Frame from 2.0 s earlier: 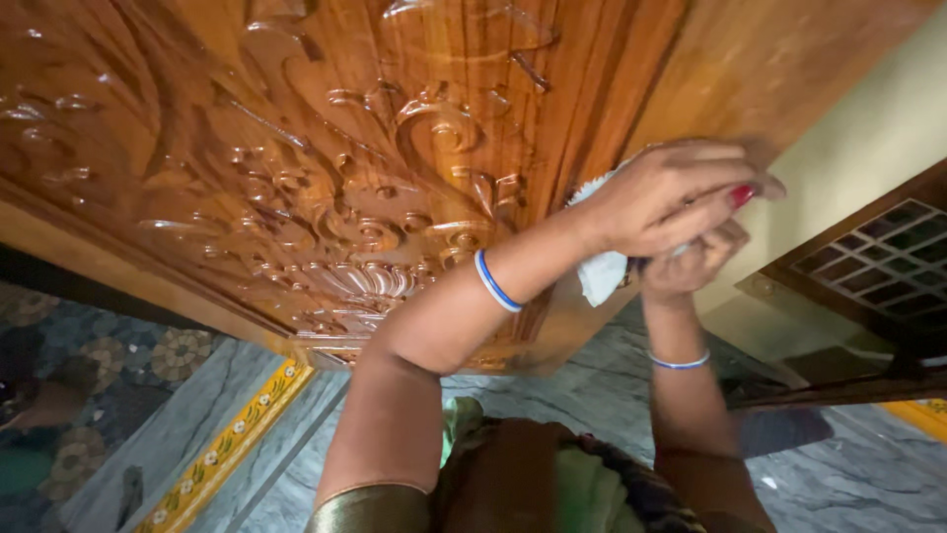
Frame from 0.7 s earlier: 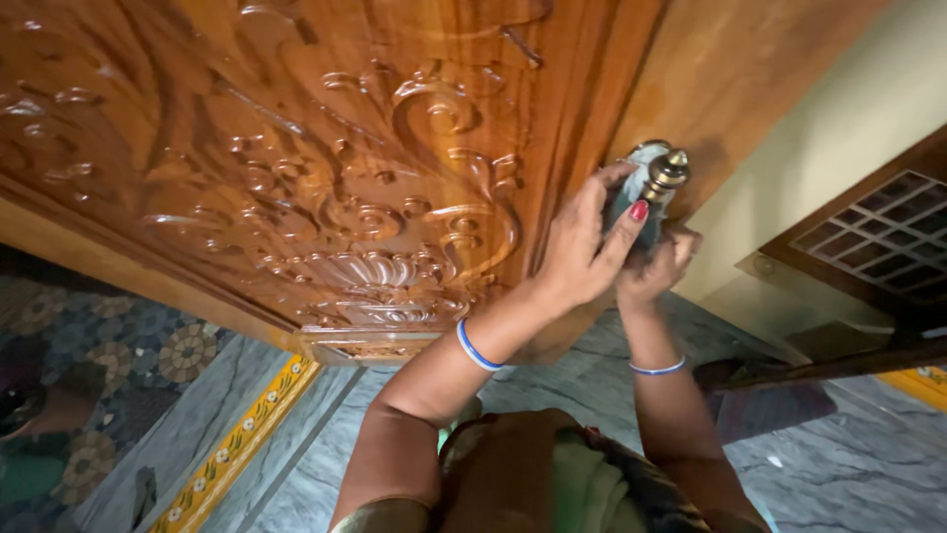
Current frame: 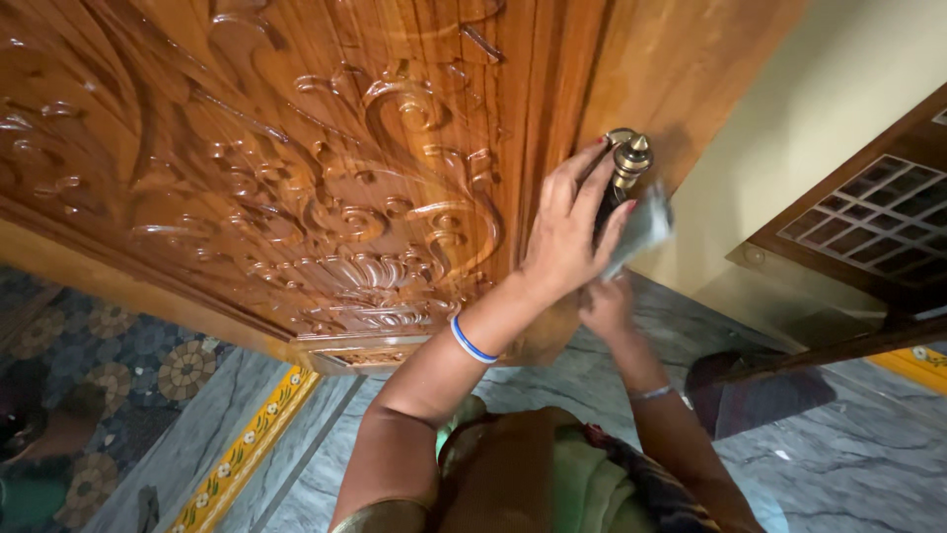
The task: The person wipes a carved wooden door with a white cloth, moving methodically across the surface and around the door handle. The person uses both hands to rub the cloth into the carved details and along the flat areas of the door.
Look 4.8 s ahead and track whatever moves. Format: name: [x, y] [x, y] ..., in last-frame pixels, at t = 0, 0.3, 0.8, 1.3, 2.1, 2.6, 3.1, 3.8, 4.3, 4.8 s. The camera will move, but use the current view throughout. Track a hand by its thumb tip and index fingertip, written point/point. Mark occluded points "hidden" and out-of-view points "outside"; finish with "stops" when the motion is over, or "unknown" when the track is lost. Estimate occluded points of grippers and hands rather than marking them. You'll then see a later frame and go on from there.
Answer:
white cloth: [642, 230] [635, 266] [669, 211] [662, 218] [565, 197] [584, 249] [604, 275] [605, 256] [615, 258] [592, 243]
left hand: [629, 207]/[612, 153] [628, 214]/[602, 164] [580, 232]/[610, 189] [572, 241]/[583, 219] [571, 245]/[561, 219] [567, 274]/[565, 256] [580, 316]/[574, 294] [565, 304]/[580, 270] [595, 270]/[620, 238] [554, 293]/[567, 266]
right hand: [579, 287]/[583, 270] [605, 290]/[609, 278] [628, 236]/[621, 222] [622, 243]/[612, 231] [605, 227]/[599, 218] [607, 273]/[613, 251] [659, 282]/[663, 263] [658, 278]/[656, 260] [620, 293]/[617, 281] [646, 231]/[645, 225]

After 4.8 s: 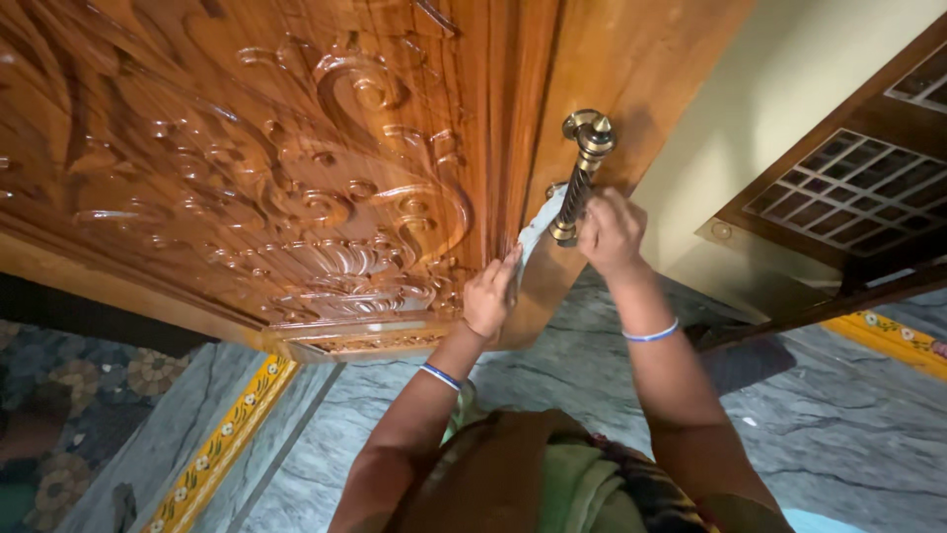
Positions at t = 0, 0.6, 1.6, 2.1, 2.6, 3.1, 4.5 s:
white cloth: [542, 222] [586, 205] [487, 376] [543, 266] [538, 218] [518, 251] [493, 273]
left hand: [508, 274]/[519, 247] [539, 219]/[553, 185] [523, 314]/[522, 288] [505, 300]/[513, 273] [474, 233]/[480, 216] [461, 254]/[463, 246] [473, 282]/[471, 260]
right hand: [594, 208]/[592, 202] [599, 235]/[596, 232] [498, 331]/[494, 322] [610, 246]/[607, 238] [609, 206]/[631, 196] [552, 244]/[570, 238] [494, 275]/[496, 254]

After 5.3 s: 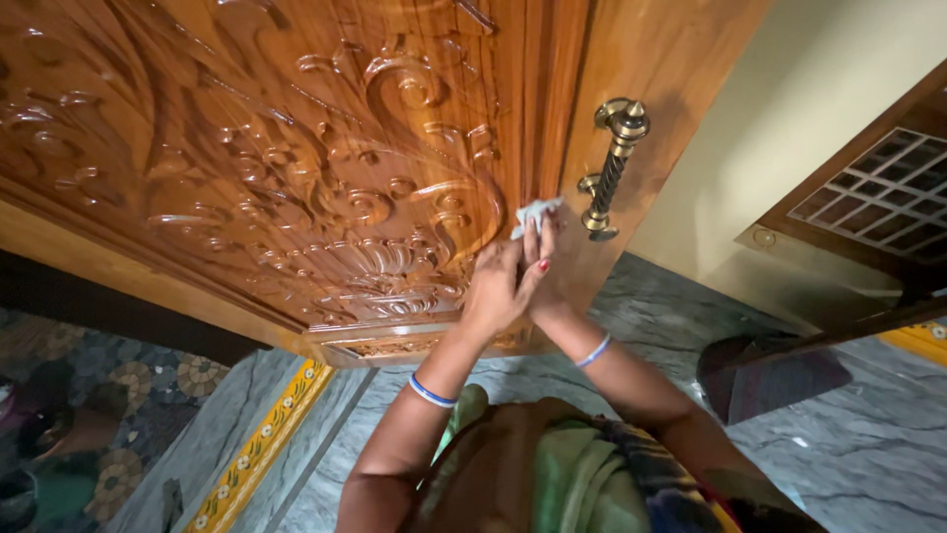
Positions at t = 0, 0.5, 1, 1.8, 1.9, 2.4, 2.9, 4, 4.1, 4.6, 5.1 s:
white cloth: [534, 215] [484, 42] [527, 32] [642, 210] [626, 249] [552, 325] [485, 304] [491, 310] [479, 297] [468, 294] [526, 150]
left hand: [542, 265]/[524, 240] [526, 241]/[485, 179] [514, 258]/[490, 210] [651, 267]/[630, 211] [641, 275]/[623, 223] [553, 324]/[537, 295] [475, 301]/[476, 288] [473, 318]/[460, 268] [467, 315]/[441, 261] [443, 307]/[440, 285] [468, 197]/[459, 159]
right hand: [508, 250]/[534, 222] [480, 80]/[474, 25] [546, 44]/[516, 14] [620, 240]/[622, 209] [617, 261]/[613, 231] [555, 321]/[554, 302] [504, 298]/[500, 283] [523, 305]/[516, 278] [519, 308]/[512, 279] [500, 288]/[498, 278] [488, 187]/[499, 145]

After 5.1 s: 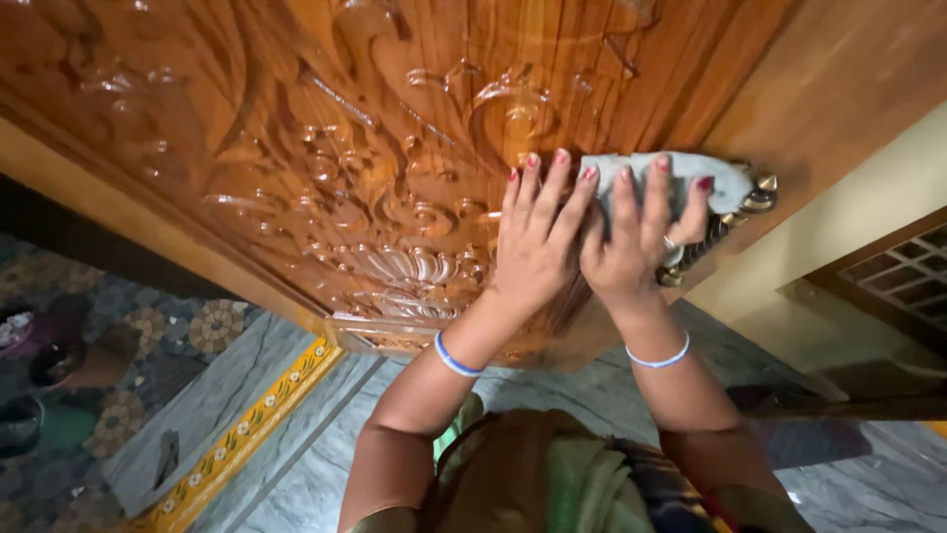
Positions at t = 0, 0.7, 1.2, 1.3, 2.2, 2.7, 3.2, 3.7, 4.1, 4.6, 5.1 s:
white cloth: [658, 181] [637, 259] [588, 304] [586, 306] [550, 279] [532, 317] [531, 306] [546, 295] [513, 279] [449, 298] [346, 296]
left hand: [576, 218]/[584, 178] [568, 275]/[579, 246] [526, 334]/[534, 300] [528, 337]/[531, 308] [523, 336]/[496, 300] [535, 352]/[510, 314] [558, 347]/[529, 297] [567, 360]/[538, 315] [538, 343]/[506, 285] [486, 358]/[441, 303] [388, 357]/[347, 295]
right hand: [599, 210]/[631, 171] [580, 272]/[596, 245] [545, 319]/[540, 282] [546, 329]/[541, 291] [484, 292]/[497, 255] [482, 338]/[474, 310] [554, 309]/[547, 291] [561, 310]/[559, 300] [506, 298]/[504, 274] [443, 322]/[433, 299] [350, 330]/[327, 302]

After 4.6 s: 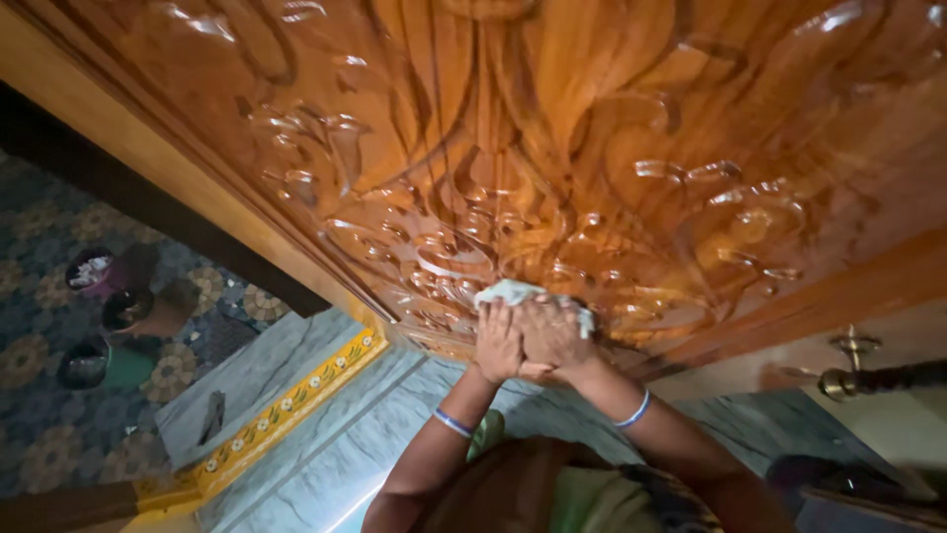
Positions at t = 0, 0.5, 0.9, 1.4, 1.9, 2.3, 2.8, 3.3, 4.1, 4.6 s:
white cloth: [530, 301] [435, 280] [501, 274] [641, 276] [630, 304] [697, 251] [649, 255] [601, 300] [562, 313] [520, 321]
left hand: [554, 368]/[520, 304] [468, 348]/[434, 279] [563, 359]/[534, 280] [676, 377]/[652, 284] [657, 382]/[640, 314] [723, 363]/[723, 276] [704, 330]/[696, 248] [631, 350]/[624, 295] [576, 335]/[589, 314] [517, 339]/[520, 322]
right hand: [520, 324]/[515, 299] [432, 314]/[415, 282] [523, 308]/[502, 278] [659, 299]/[657, 278] [638, 324]/[642, 306] [703, 289]/[750, 266] [679, 265]/[707, 237] [615, 296]/[632, 264] [574, 333]/[596, 306] [522, 346]/[519, 321]

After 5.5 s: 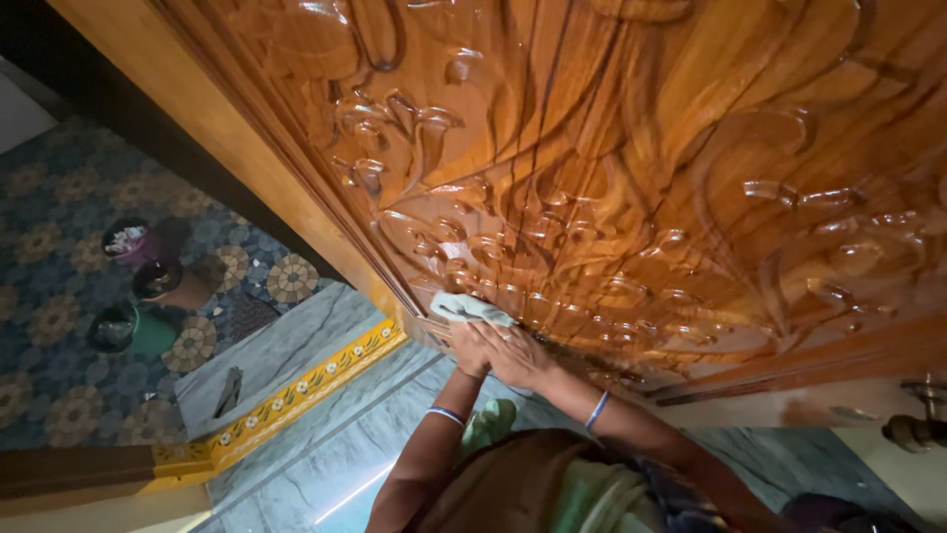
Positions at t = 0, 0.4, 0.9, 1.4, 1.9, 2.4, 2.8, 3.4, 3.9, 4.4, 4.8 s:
white cloth: [471, 309] [499, 318] [396, 224] [355, 182] [399, 271] [401, 284] [280, 129] [311, 104] [522, 98] [633, 205] [675, 183]
left hand: [506, 311]/[497, 291] [538, 330]/[526, 304] [428, 232]/[387, 221] [399, 193]/[346, 163] [418, 261]/[412, 256] [424, 264]/[403, 257] [326, 137]/[329, 121] [372, 123]/[316, 88] [534, 153]/[524, 68] [635, 243]/[663, 200] [684, 229]/[714, 177]
right hand: [493, 352]/[471, 322] [531, 361]/[521, 336] [627, 359]/[620, 343] [687, 328]/[715, 308] [681, 329]/[706, 305] [675, 326]/[701, 304] [678, 328]/[705, 306] [681, 325]/[706, 303] [682, 328]/[707, 304] [600, 321]/[607, 295] [634, 284]/[704, 225]

